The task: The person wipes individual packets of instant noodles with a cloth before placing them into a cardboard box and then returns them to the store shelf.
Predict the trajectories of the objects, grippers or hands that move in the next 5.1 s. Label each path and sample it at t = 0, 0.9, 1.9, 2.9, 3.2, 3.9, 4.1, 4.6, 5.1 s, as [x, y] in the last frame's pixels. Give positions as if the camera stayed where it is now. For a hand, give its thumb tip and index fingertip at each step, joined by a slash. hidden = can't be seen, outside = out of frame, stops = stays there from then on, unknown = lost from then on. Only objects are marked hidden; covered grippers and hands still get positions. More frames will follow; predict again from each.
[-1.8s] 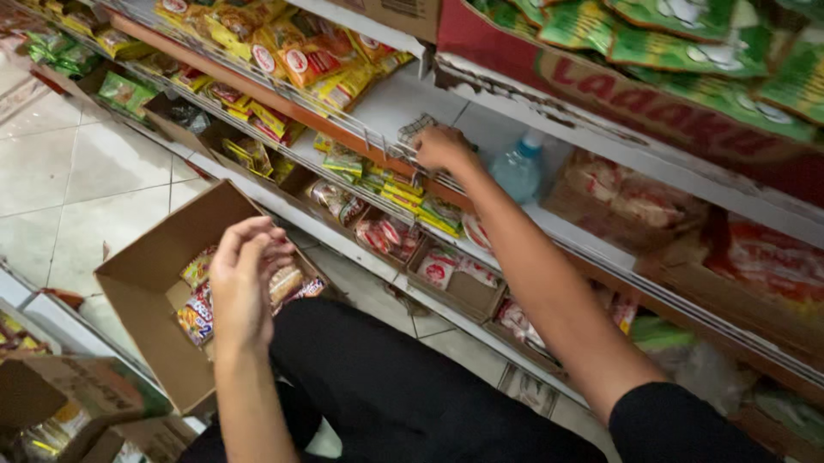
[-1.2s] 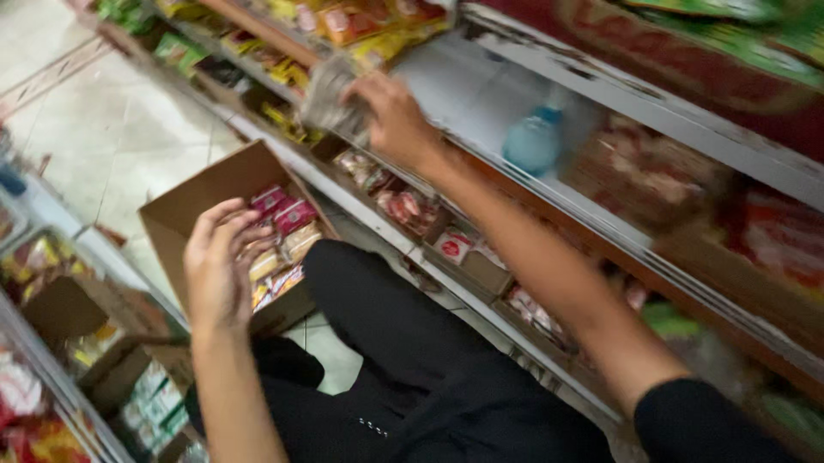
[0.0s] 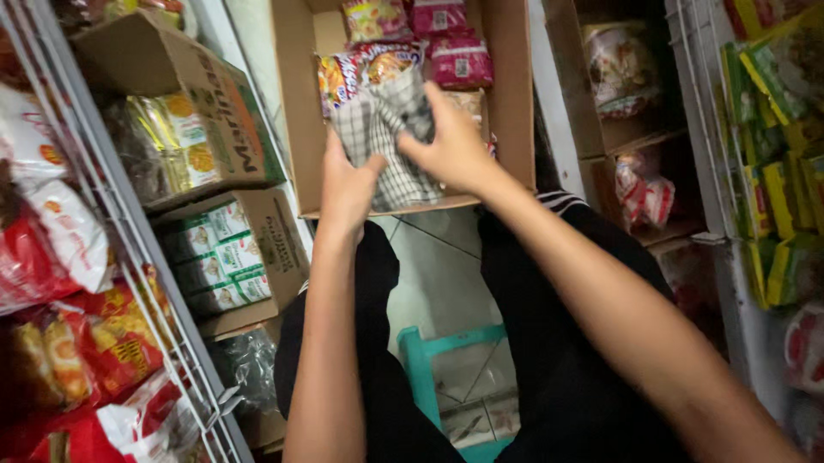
checkered cloth: [382, 139] [378, 135] [365, 129] [479, 66] [484, 76] [473, 81] [499, 71] [507, 61] [489, 75]
large open cardboard box: [406, 84] [406, 84] [406, 84] [390, 82] [388, 95] [395, 112] [397, 104] [403, 109] [403, 109]
Sukses's instant noodle packet: hidden hidden [473, 179] [473, 179] [473, 179] [473, 179] [473, 179] [485, 108] hidden
left hand: [384, 155]/[363, 112] [362, 134]/[345, 118] [361, 123]/[354, 104] [396, 217]/[386, 194] [390, 243]/[390, 221] [410, 258]/[413, 242] [418, 207]/[412, 205] [481, 160]/[473, 150] [492, 168]/[478, 140]
right hand: [400, 136]/[414, 90] [396, 134]/[408, 100] [370, 181]/[372, 113] [472, 68]/[482, 45] [480, 77]/[490, 58] [469, 86]/[476, 59] [498, 83]/[503, 47] [529, 91]/[525, 53] [519, 93]/[502, 57]

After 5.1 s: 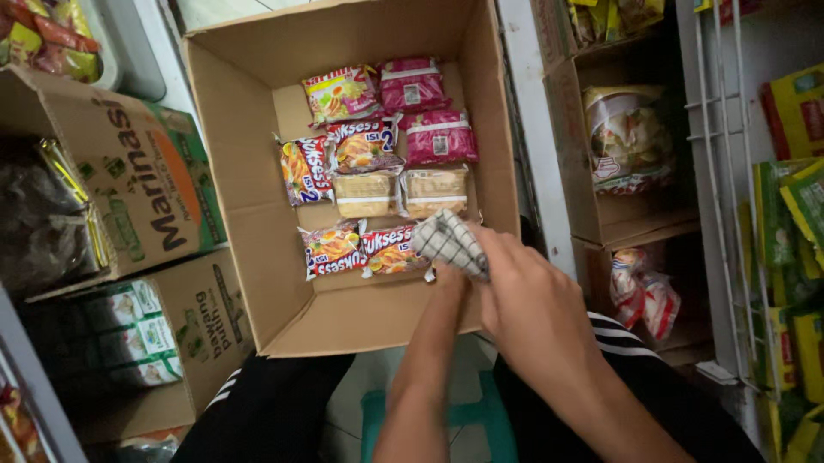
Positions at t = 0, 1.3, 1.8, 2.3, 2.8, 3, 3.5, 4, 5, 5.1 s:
checkered cloth: [451, 244] outside outside outside outside outside outside outside [408, 393] [406, 422]
left hand: [482, 260]/[471, 225] outside outside outside outside outside outside outside outside outside
right hand: [490, 279]/[473, 225] outside outside outside outside outside outside outside [402, 422]/[402, 394] [394, 444]/[391, 410]

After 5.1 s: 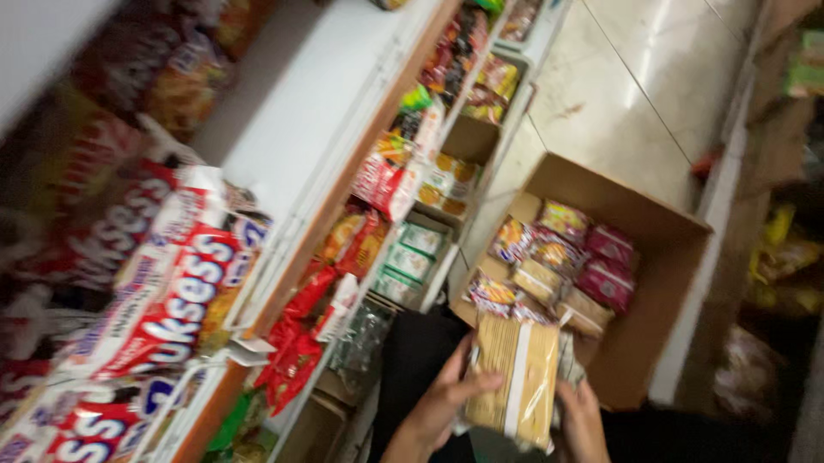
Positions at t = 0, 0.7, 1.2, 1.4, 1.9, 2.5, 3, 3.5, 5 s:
checkered cloth: [568, 373] [566, 395] [529, 391] [519, 441] [434, 398] [468, 325] [435, 304] [433, 291] [635, 288]
Sukses's instant noodle packet: [514, 381] [511, 416] outside outside [318, 430] [304, 55] [301, 56] [261, 41] hidden
Sukses's instant noodle packet: [530, 313] hidden hidden hidden hidden hidden hidden hidden [506, 321]
left hand: [496, 381]/[489, 329] [526, 451]/[476, 360] outside/[419, 431] outside/[395, 420] outside/[206, 394] [328, 148]/[257, 107] [293, 78]/[275, 45] [240, 41]/outside [524, 322]/[527, 303]
right hand: [558, 380]/[553, 366] [551, 407]/[555, 380] [535, 394]/[541, 357] [547, 415]/[508, 382] [447, 390]/[426, 356] [482, 319]/[440, 265] [447, 298]/[421, 268] [447, 285]/[430, 273] [640, 302]/[639, 280]

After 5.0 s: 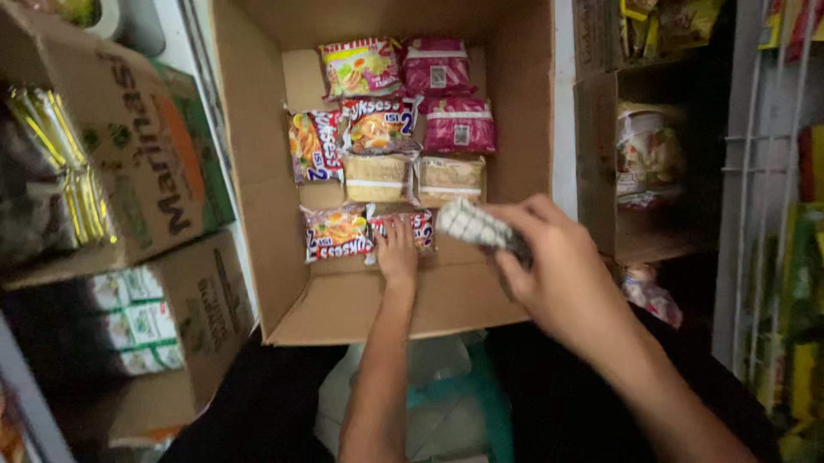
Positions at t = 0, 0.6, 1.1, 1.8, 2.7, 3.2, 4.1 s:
checkered cloth: [479, 228] [473, 222] [397, 389] outside outside outside outside
Sukses's instant noodle packet: [400, 231] [413, 249] outside outside outside outside outside
left hand: [411, 237]/[404, 213] [412, 282]/[391, 221] outside outside outside outside outside
right hand: [494, 252]/[480, 209] [485, 246]/[479, 204] [398, 392]/[392, 344] outside outside outside outside

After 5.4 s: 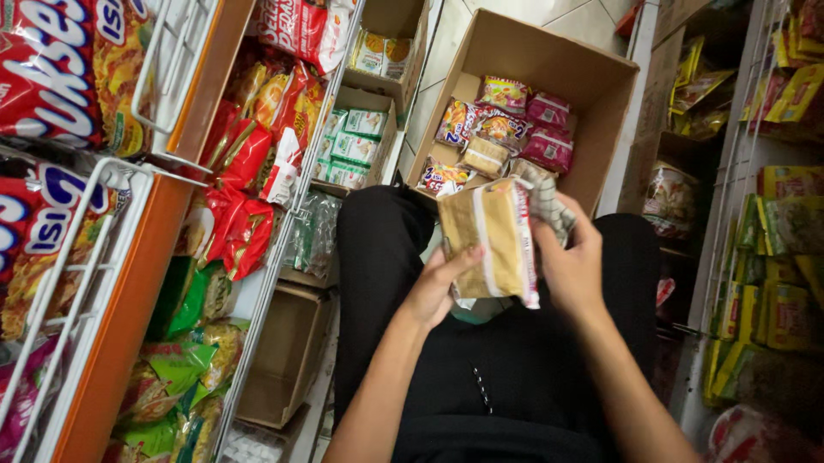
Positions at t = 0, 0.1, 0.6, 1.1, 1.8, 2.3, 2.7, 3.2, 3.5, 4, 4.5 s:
checkered cloth: [546, 199] [541, 218] [487, 278] [519, 203] [491, 237] [522, 292] [483, 264] [449, 120] [435, 129] [438, 122] [471, 124]
Sukses's instant noodle packet: [489, 240] [482, 244] [460, 237] [464, 266] [462, 242] [460, 232] [433, 199] outside outside outside outside
left hand: [478, 250]/[480, 221] [474, 244]/[458, 205] [437, 229]/[471, 219] [433, 252]/[474, 238] [449, 229]/[474, 212] [435, 232]/[461, 220] [435, 217]/[402, 148] outside outside outside outside
right hand: [535, 222]/[537, 197] [526, 230]/[531, 204] [499, 297]/[490, 259] [536, 226]/[513, 191] [505, 261]/[500, 222] [530, 277]/[504, 252] [493, 243]/[474, 218] [471, 96]/[425, 51] [453, 101]/[406, 59] [453, 99]/[439, 81] [482, 107]/[467, 85]

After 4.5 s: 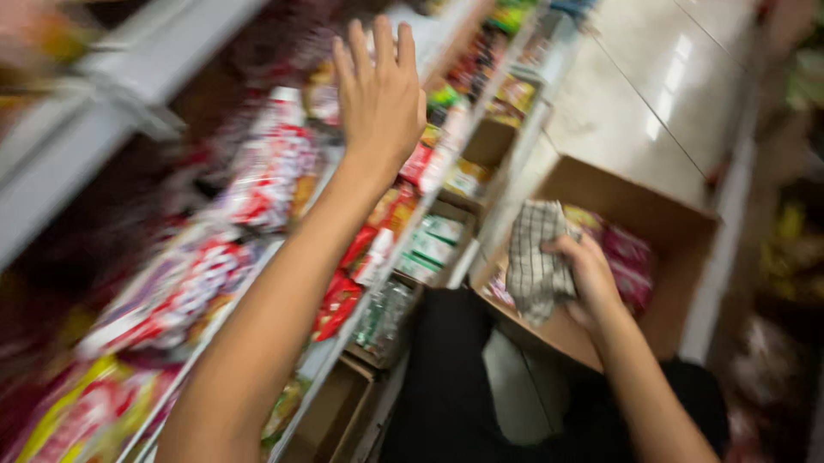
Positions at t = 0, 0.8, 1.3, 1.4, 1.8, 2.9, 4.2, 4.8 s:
checkered cloth: [538, 257] [589, 276] [599, 273] [600, 273] [587, 272] [601, 294] [579, 329] [579, 327]
Sukses's instant noodle packet: [500, 289] [500, 289] [512, 282] [514, 281] [517, 285] [545, 270] [543, 351] [545, 351]
left hand: [417, 86]/[400, 25] [523, 279]/[520, 267] [521, 282]/[525, 267] [521, 283]/[529, 267] [521, 288]/[527, 268] [541, 250]/[557, 261] [543, 336]/[557, 342] [543, 336]/[559, 339]
right hand: [548, 246]/[537, 227] [603, 292]/[592, 274] [613, 286]/[600, 268] [615, 287]/[602, 269] [604, 286]/[593, 270] [608, 295]/[620, 275] [587, 356]/[586, 322] [589, 353]/[585, 322]

